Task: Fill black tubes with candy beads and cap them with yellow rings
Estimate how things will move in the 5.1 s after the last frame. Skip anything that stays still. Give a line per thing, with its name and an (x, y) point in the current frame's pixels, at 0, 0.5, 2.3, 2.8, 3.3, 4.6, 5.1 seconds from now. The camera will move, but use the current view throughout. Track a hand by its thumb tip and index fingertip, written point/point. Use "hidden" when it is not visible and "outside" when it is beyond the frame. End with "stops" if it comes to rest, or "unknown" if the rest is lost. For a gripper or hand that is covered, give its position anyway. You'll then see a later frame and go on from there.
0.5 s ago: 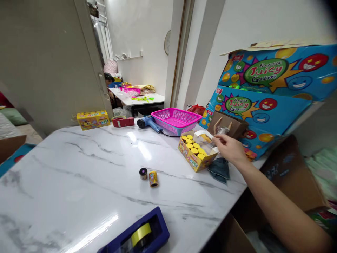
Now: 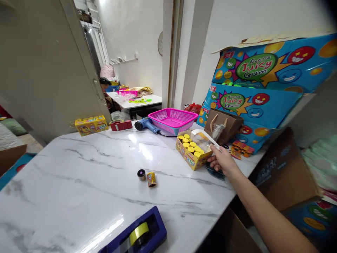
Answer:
blue tape dispenser: (137, 235) (137, 235) (221, 186) (153, 148) (157, 150) stops
right hand: (208, 147)/(210, 148) (206, 236)/(197, 212) (219, 201)/(233, 189) (143, 155)/(157, 148) unknown

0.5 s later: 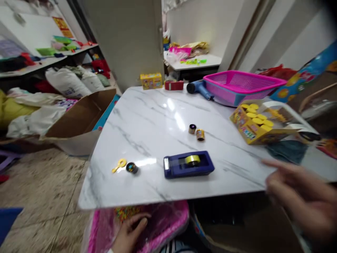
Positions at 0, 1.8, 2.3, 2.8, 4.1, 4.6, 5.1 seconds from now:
blue tape dispenser: (189, 164) (287, 163) (205, 107) (208, 110) stops
pink lined basket of candy beads: (138, 226) (138, 226) (138, 226) (138, 226) outside outside outside
black tube: hidden hidden hidden (134, 236) (125, 224) (122, 241) (132, 229)
right hand: (263, 180)/(258, 162) (285, 169)/(313, 169) (197, 109)/(212, 106) outside/(156, 245) (123, 235)/(120, 223) (131, 240)/(118, 242) (137, 228)/(127, 227)

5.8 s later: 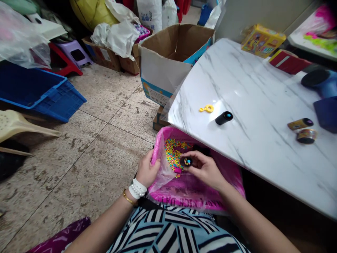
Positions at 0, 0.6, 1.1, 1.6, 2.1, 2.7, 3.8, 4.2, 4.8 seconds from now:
pink lined basket of candy beads: (195, 172) (197, 168) (197, 169) (197, 167) (196, 163) (200, 167) (202, 168) (199, 169) (203, 171)
black tube: (186, 162) (240, 125) (230, 136) (229, 146) (175, 155) (188, 157) (182, 161) (186, 164) (184, 157)
left hand: (159, 160)/(160, 153) (159, 157)/(154, 149) (161, 157)/(156, 149) (160, 157)/(156, 149) (160, 162)/(157, 149) (160, 162)/(156, 150) (162, 168)/(160, 152) (159, 165)/(157, 151) (161, 170)/(160, 153)
right hand: (187, 168)/(184, 158) (239, 130)/(243, 123) (238, 140)/(232, 129) (225, 152)/(225, 141) (177, 159)/(175, 154) (189, 161)/(186, 152) (181, 163)/(180, 157) (187, 167)/(184, 159) (183, 160)/(184, 154)

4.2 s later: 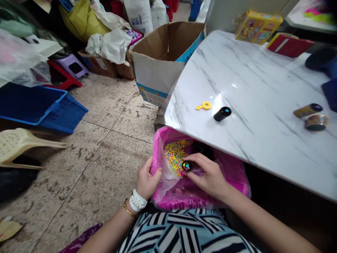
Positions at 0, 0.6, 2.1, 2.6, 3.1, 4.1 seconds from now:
black tube: (222, 113) (222, 113) (250, 78) (252, 85) stops
black tube: (187, 166) (186, 158) hidden (261, 90) stops
open tube with gold label: (308, 110) (308, 110) (308, 110) (308, 110) (259, 152) (191, 170)
right hand: (189, 170)/(185, 161) (184, 162)/(185, 156) (244, 79)/(246, 80) (302, 84)/(324, 65) (261, 160)/(250, 141) (192, 174)/(189, 165)

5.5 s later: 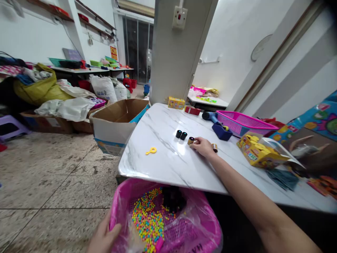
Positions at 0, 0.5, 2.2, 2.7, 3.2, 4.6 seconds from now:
pink lined basket of candy beads: (164, 218) (162, 232) hidden hidden (155, 224) (161, 228)
tube with yellow-gold wrapper: (214, 148) (214, 152) (228, 171) (234, 150) (230, 148) (226, 152)
right hand: (191, 145)/(193, 140) (213, 149)/(217, 154) (226, 173)/(228, 169) (230, 153)/(232, 151) (227, 150)/(235, 143) unknown

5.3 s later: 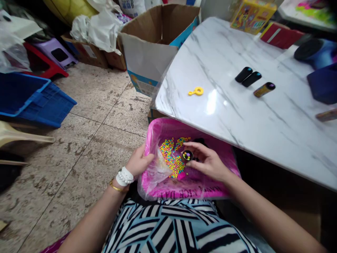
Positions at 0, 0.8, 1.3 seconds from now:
black tube: (187, 155) (262, 96) (262, 96)
right hand: (189, 165)/(186, 149) (232, 128)/(240, 137) (201, 148)/(195, 144)

